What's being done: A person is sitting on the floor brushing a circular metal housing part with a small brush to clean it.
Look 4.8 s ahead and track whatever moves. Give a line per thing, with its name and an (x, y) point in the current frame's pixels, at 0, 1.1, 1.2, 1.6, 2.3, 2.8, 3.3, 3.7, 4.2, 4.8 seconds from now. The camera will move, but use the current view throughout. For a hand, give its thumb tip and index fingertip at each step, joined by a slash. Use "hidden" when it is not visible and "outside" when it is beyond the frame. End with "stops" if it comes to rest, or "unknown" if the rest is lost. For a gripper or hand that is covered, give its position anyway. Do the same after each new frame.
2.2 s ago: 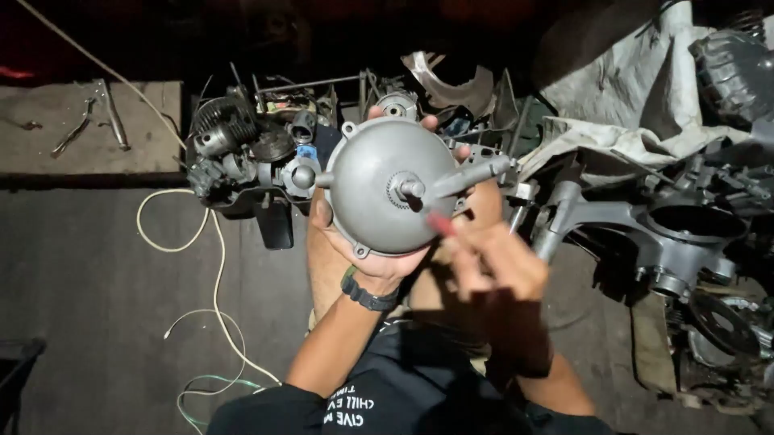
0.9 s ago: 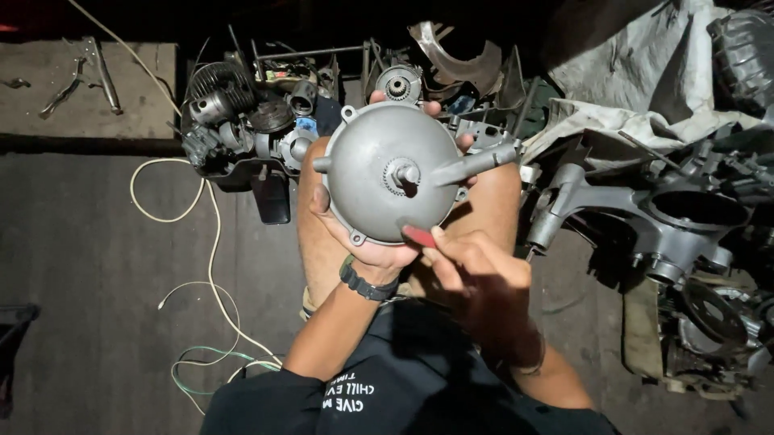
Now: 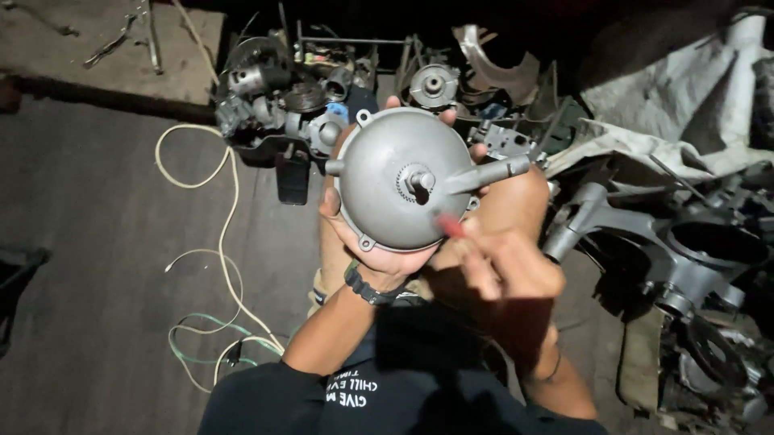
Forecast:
round silver metal housing cover: (405, 179) (443, 190) (445, 192) (434, 200) (436, 196) (444, 193) (442, 202) (441, 210) (454, 226) (453, 225)
small red-handled brush: (455, 228) (506, 229) (529, 213) (515, 227) (508, 230) (565, 216) (518, 206) (499, 242) (502, 219) (496, 217)
left hand: (335, 187)/(391, 103) (392, 174)/(467, 114) (392, 175)/(470, 116) (394, 169)/(473, 114) (395, 165)/(481, 119) (385, 165)/(472, 124) (381, 159)/(461, 139) (384, 165)/(476, 148) (397, 189)/(488, 163) (394, 186)/(484, 162)
right hand: (465, 241)/(463, 243) (511, 237)/(509, 233) (532, 225)/(536, 225) (518, 238)/(522, 235) (506, 243)/(513, 236) (579, 237)/(589, 208) (530, 211)/(555, 205) (507, 244)/(515, 231) (500, 218)/(515, 214) (509, 204)/(540, 225)

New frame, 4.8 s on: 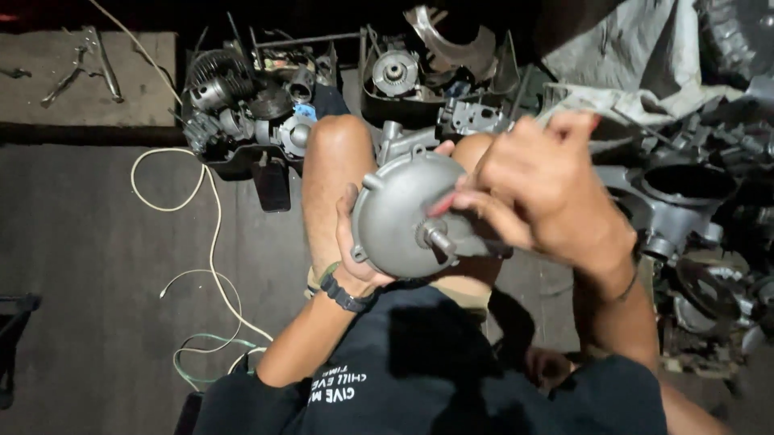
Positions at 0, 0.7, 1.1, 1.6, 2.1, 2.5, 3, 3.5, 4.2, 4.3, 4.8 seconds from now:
round silver metal housing cover: (416, 215) (422, 222) (429, 223) (424, 220) (427, 214) (426, 219) (426, 215) (429, 219) (428, 217) stops
small red-handled brush: (449, 202) (452, 204) (443, 232) (452, 222) (450, 222) (450, 214) (449, 207) (453, 211) (459, 194) (444, 224) (439, 221)
left hand: (350, 185)/(440, 148) (359, 212)/(435, 149) (373, 206)/(448, 157) (366, 203)/(448, 152) (371, 198)/(429, 176) (366, 199)/(452, 150) (365, 193)/(444, 148) (369, 197)/(448, 152) (365, 196)/(446, 147) stops
right hand: (460, 187)/(492, 204) (458, 192)/(479, 194) (441, 233)/(458, 218) (447, 219)/(448, 182) (442, 225)/(478, 204) (441, 216)/(481, 192) (443, 208)/(486, 188) (451, 210)/(486, 192) (462, 187)/(506, 171) (436, 222)/(481, 201) (428, 223)/(454, 175)

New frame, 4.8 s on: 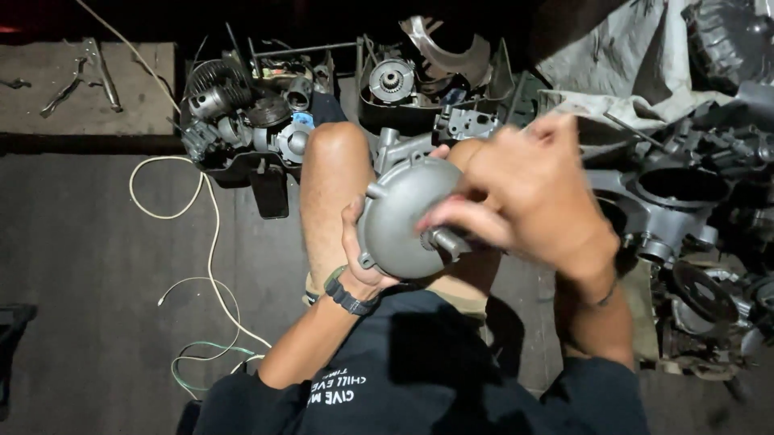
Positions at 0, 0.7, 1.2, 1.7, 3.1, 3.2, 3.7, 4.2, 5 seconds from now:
small red-handled brush: (432, 220) (440, 199) (439, 193) (442, 189) (453, 201) (443, 225) (441, 218) (438, 219) (417, 237)
left hand: (356, 199)/(436, 152) (360, 192)/(436, 152) (362, 189)/(438, 152) (353, 193)/(435, 150) (356, 207)/(433, 150) (361, 205)/(438, 155) (358, 204)/(418, 174) (361, 204)/(416, 179) (365, 204)/(429, 171)
right hand: (421, 222)/(445, 174) (436, 196)/(479, 178) (443, 183)/(485, 173) (444, 176)/(485, 166) (457, 197)/(488, 184) (443, 226)/(475, 206) (437, 225)/(476, 201) (434, 225)/(471, 202) (417, 239)/(451, 216)

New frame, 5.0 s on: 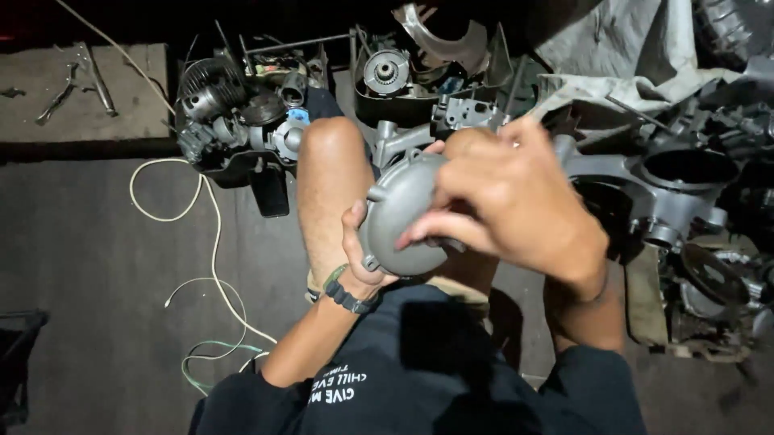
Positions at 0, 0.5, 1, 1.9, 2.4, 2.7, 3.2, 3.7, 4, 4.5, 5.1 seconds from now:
round silver metal housing cover: (416, 215) (414, 216) (356, 179) (399, 180) (369, 180) (368, 175) (368, 182) (370, 179) (371, 178) (372, 179) (379, 195)
small red-handled brush: (411, 236) (445, 199) (447, 196) (419, 179) (446, 168) (463, 205) (399, 248) (408, 236) (427, 218) (421, 218) (439, 213)
left hand: (359, 203)/(424, 167) (356, 202)/(421, 150) (284, 169)/(325, 116) (302, 186)/(366, 151) (281, 183)/(337, 127) (282, 190)/(335, 116) (294, 188)/(341, 124) (292, 186)/(342, 122) (299, 183)/(343, 118) (302, 183)/(345, 122) (312, 188)/(365, 150)
right hand: (411, 238)/(445, 213) (432, 207)/(458, 184) (420, 235)/(431, 184) (416, 180)/(412, 172) (450, 193)/(431, 164) (477, 227)/(482, 209) (418, 275)/(416, 260) (428, 262)/(430, 247) (449, 248)/(450, 246) (444, 246)/(440, 237) (446, 251)/(442, 243)

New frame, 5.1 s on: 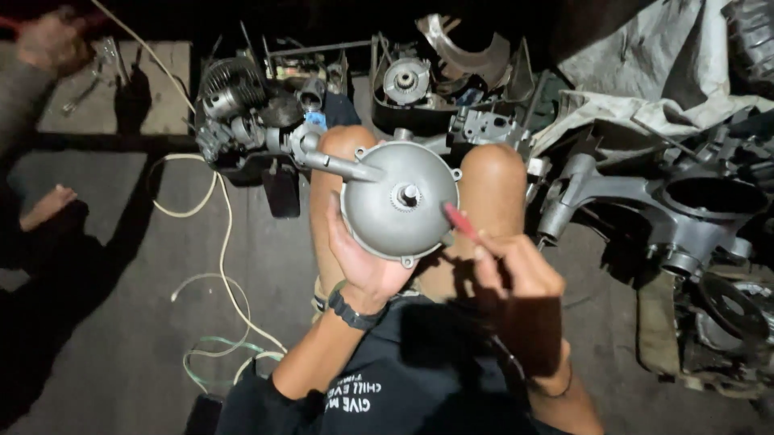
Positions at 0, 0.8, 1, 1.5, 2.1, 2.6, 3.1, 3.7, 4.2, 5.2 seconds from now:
round silver metal housing cover: (400, 199) (404, 179) (404, 185) (403, 182) (403, 189) (399, 191) (398, 186) (394, 192) (404, 194) (414, 210)
small red-handled brush: (462, 224) (449, 219) (434, 242) (443, 221) (465, 213) (468, 210) (463, 206) (458, 212) (432, 241) (431, 252)
left hand: (333, 190)/(388, 153) (333, 171)/(393, 138) (330, 181)/(385, 148) (335, 181)/(396, 146) (335, 188)/(384, 149) (330, 190)/(382, 151) (325, 185)/(380, 139) (327, 185)/(378, 137) (336, 188)/(389, 143) (350, 200)/(398, 172)
right hand: (467, 263)/(464, 254) (461, 247)/(469, 249) (437, 288)/(459, 256) (481, 287)/(449, 250) (479, 220)/(498, 216) (487, 214)/(504, 219) (470, 204)/(500, 211) (464, 211)/(492, 222) (442, 228)/(468, 250) (442, 245)/(470, 258)

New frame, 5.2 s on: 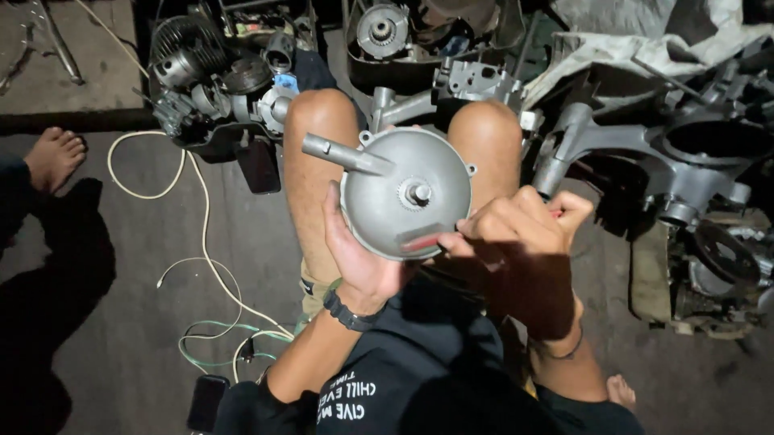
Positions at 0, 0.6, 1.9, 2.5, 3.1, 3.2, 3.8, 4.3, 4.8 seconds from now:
round silver metal housing cover: (405, 193) (396, 190) (393, 186) (395, 188) (387, 191) (389, 188) (393, 187) (381, 186) (381, 184)
small red-handled brush: (427, 242) (440, 218) (418, 229) (425, 233) (442, 212) (439, 216) (417, 236) (435, 217) (450, 202)
left hand: (334, 187)/(384, 152) (326, 190)/(383, 152) (322, 186)/(380, 149) (322, 189)/(381, 149) (305, 181)/(358, 144) (310, 178)/(375, 143) (316, 190)/(366, 155) (295, 182)/(355, 139) (300, 192)/(352, 150)
right hand: (438, 233)/(469, 246) (448, 211)/(471, 224) (427, 225)/(456, 229) (423, 231)/(455, 229) (449, 207)/(477, 211) (435, 211)/(474, 214) (416, 236)/(452, 228) (440, 213)/(473, 213) (453, 202)/(487, 199)

